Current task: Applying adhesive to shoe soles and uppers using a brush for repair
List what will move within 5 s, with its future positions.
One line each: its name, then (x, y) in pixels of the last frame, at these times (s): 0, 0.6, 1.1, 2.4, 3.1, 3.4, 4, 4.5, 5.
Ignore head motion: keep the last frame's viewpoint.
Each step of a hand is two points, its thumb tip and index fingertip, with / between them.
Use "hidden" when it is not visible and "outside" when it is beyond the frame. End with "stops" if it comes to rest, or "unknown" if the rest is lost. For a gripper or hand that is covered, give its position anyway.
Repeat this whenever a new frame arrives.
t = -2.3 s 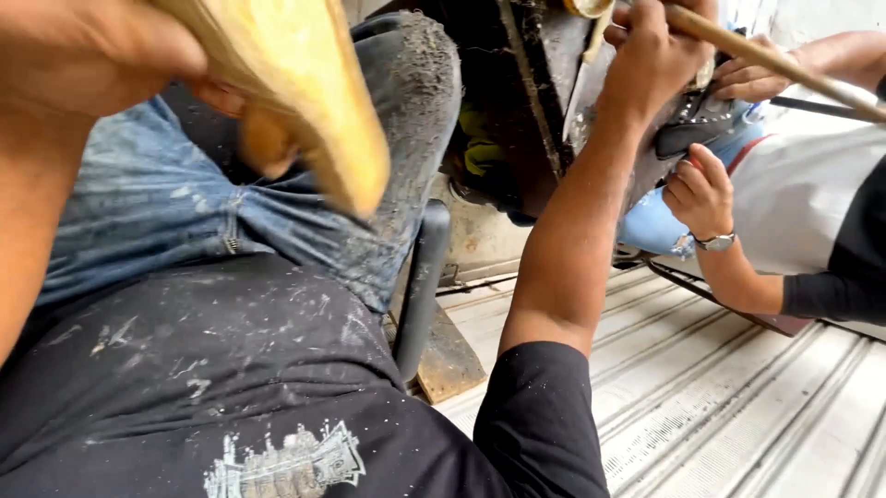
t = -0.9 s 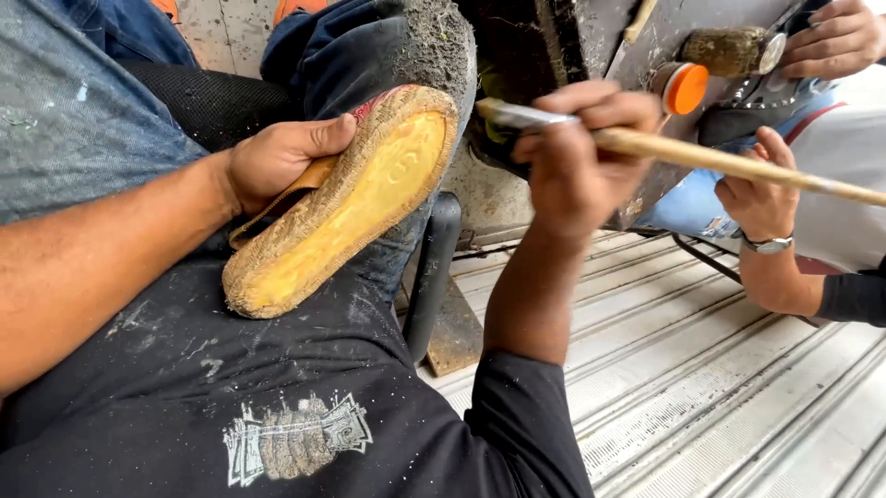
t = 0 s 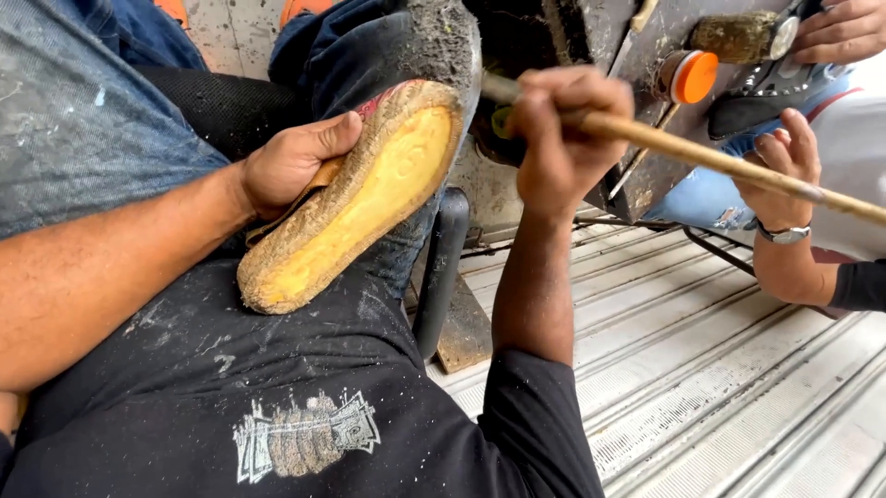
yellow-soled woven sandal: (353, 196) (352, 194) (355, 193) outside outside outside outside outside outside
long wooden-handled brush: (692, 152) (687, 150) (633, 157) (474, 176) (388, 166) (422, 158) (561, 107) (503, 103) (518, 118)
left hand: (358, 118)/(402, 137) (362, 125)/(394, 130) (366, 120)/(400, 117) outside outside outside outside outside outside
right hand: (515, 102)/(540, 112) (524, 98)/(555, 116) (437, 119)/(474, 156) (411, 97)/outside (289, 79)/outside (322, 42)/outside (467, 39)/(394, 35) (472, 77)/(400, 71) (464, 71)/(397, 56)

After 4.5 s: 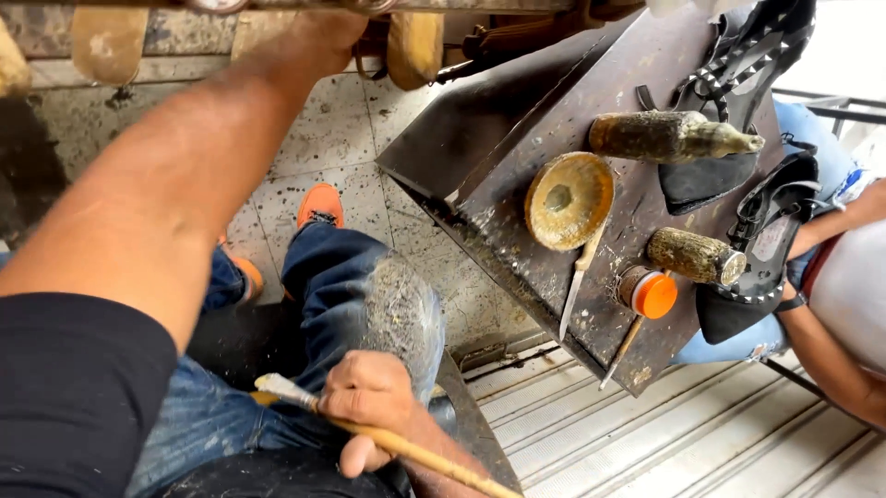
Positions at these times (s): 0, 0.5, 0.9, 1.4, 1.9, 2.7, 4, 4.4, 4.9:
yellow-soled woven sandal: (411, 46) (401, 30) (401, 30) (401, 30) (401, 30) (401, 30) hidden hidden hidden
long wooden-handled brush: (401, 445) (421, 449) (406, 479) (438, 477) (282, 357) (254, 346) (458, 320) (460, 333) (463, 324)
white strappy sandal with brown sole: (215, 6) (215, 6) (215, 6) (215, 6) (215, 6) outside (267, 374) (324, 355) (321, 369)
left hand: (392, 16)/(392, 28) (354, 57)/(333, 38) (168, 270)/(140, 219) (121, 356)/(66, 303) (106, 347)/(62, 311) outside/(208, 9) (156, 464)/(150, 355) (265, 391)/(244, 342) (273, 419)/(244, 373)
right hand: (353, 469)/(319, 411) (350, 455)/(318, 394) (311, 479)/(297, 399) (324, 438)/(264, 379) (186, 345)/(199, 326) (246, 335)/(222, 336) (383, 352)/(389, 333) (415, 350)/(424, 335) (411, 348)/(421, 339)

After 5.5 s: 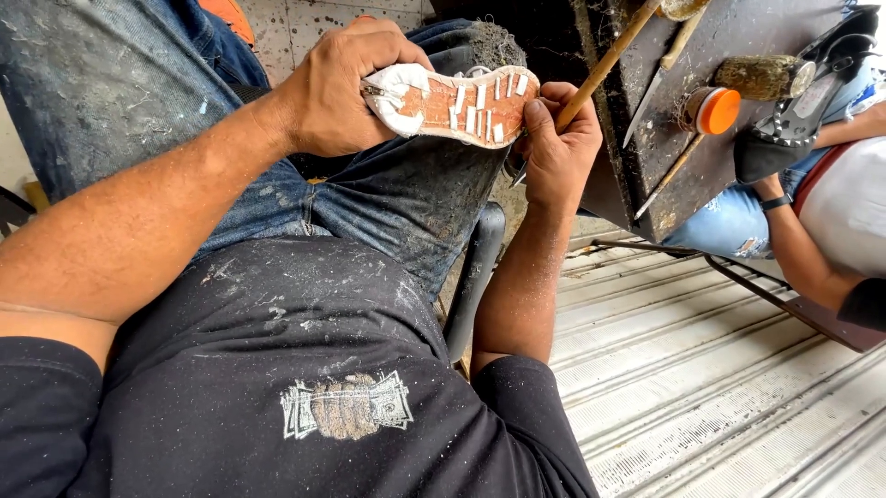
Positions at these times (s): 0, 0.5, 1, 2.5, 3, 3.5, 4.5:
long wooden-handled brush: (598, 75) (597, 76) (816, 155) hidden hidden hidden (684, 143)
white strappy sandal with brown sole: (451, 102) (449, 106) (437, 109) (439, 100) (428, 101) (424, 118) (419, 133)
left hand: (425, 112)/(428, 82) (409, 135)/(405, 100) (399, 151)/(382, 108) (386, 111)/(377, 99) (375, 118)/(366, 110) (370, 143)/(363, 122) (362, 135)/(338, 144)
right hand: (533, 99)/(541, 95) (530, 102)/(541, 94) (740, 138)/(695, 121) unknown

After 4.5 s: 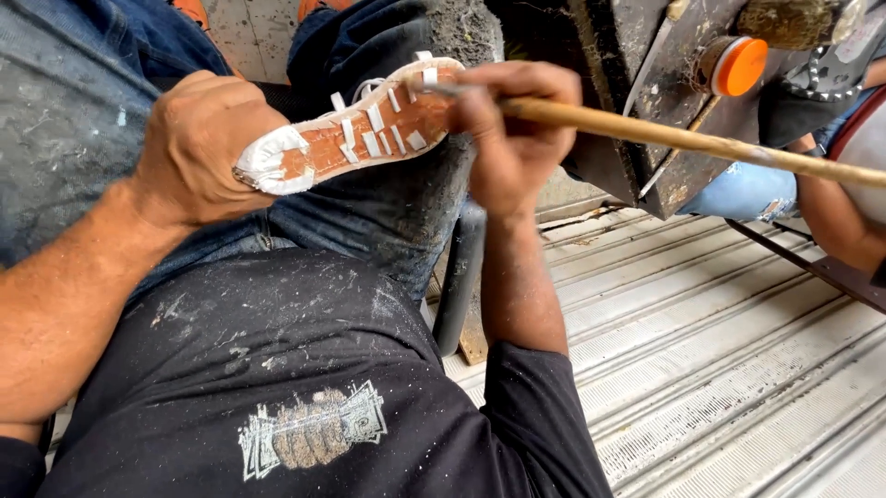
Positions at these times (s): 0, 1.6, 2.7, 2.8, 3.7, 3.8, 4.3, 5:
long wooden-handled brush: (664, 136) hidden (595, 202) (602, 189) (661, 165) (643, 141) (590, 152) (681, 179)
white strappy sandal with brown sole: (352, 133) (338, 121) (363, 137) (360, 138) (374, 140) (375, 141) (371, 131) (369, 140)
left hand: (294, 135)/(265, 149) (283, 144)/(269, 138) (349, 156)/(285, 167) (336, 146)/(279, 165) (360, 157)/(295, 174) (354, 152)/(288, 177) (353, 150)/(292, 172) (329, 139)/(280, 173)
right hand: (481, 84)/(521, 87) outside (430, 140)/(463, 140) (444, 120)/(476, 122) (490, 82)/(519, 90) (476, 88)/(505, 91) (407, 150)/(435, 145) (502, 110)/(525, 123)

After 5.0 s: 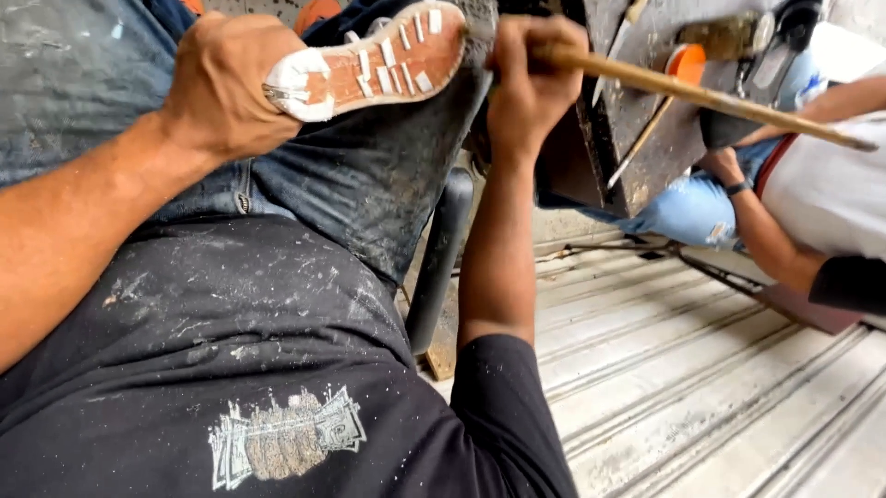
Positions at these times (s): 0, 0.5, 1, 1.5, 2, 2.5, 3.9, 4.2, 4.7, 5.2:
long wooden-handled brush: (664, 86) outside outside outside outside outside outside (858, 14) (711, 116) (645, 135)
white strappy sandal with brown sole: (367, 69) (340, 30) (346, 48) (348, 33) (348, 35) (347, 36) (579, 14) outside outside (368, 35)
left hand: (326, 63)/(273, 89) (313, 38)/outside (317, 64)/(281, 9) (309, 51)/(295, 1) (310, 62)/(292, 9) (314, 59)/(292, 9) outside outside (377, 3)/outside (350, 40)/(299, 39)
right hand: (500, 28)/(522, 37) outside outside outside outside outside outside outside (560, 70)/(591, 68) (453, 82)/(480, 82)

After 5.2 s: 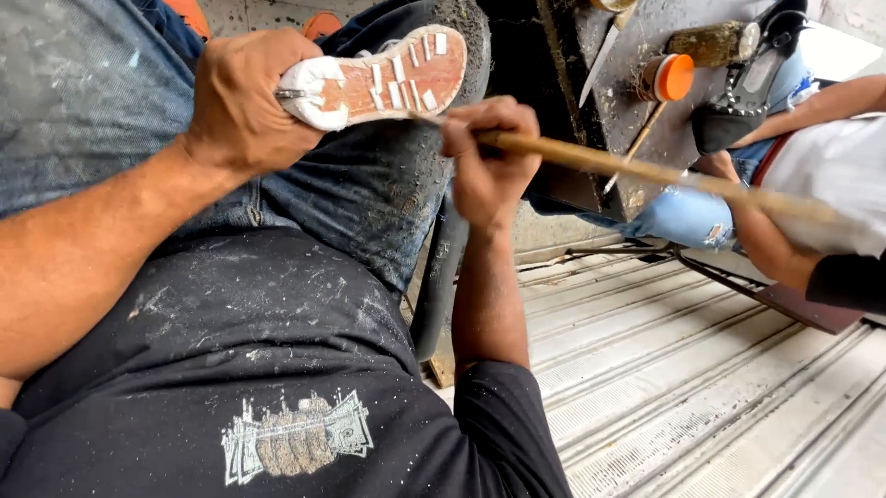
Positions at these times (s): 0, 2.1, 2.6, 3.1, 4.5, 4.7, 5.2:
long wooden-handled brush: (630, 167) outside outside outside outside outside hidden
white strappy sandal with brown sole: (374, 80) outside outside (251, 0) outside outside outside
glue-crusted squeeze bottle: hidden hidden hidden outside (667, 2) (659, 28) hidden
left hand: (357, 86)/(311, 86) outside outside (220, 5)/outside outside outside outside
right hand: (452, 122)/(476, 122) (854, 93)/outside unknown

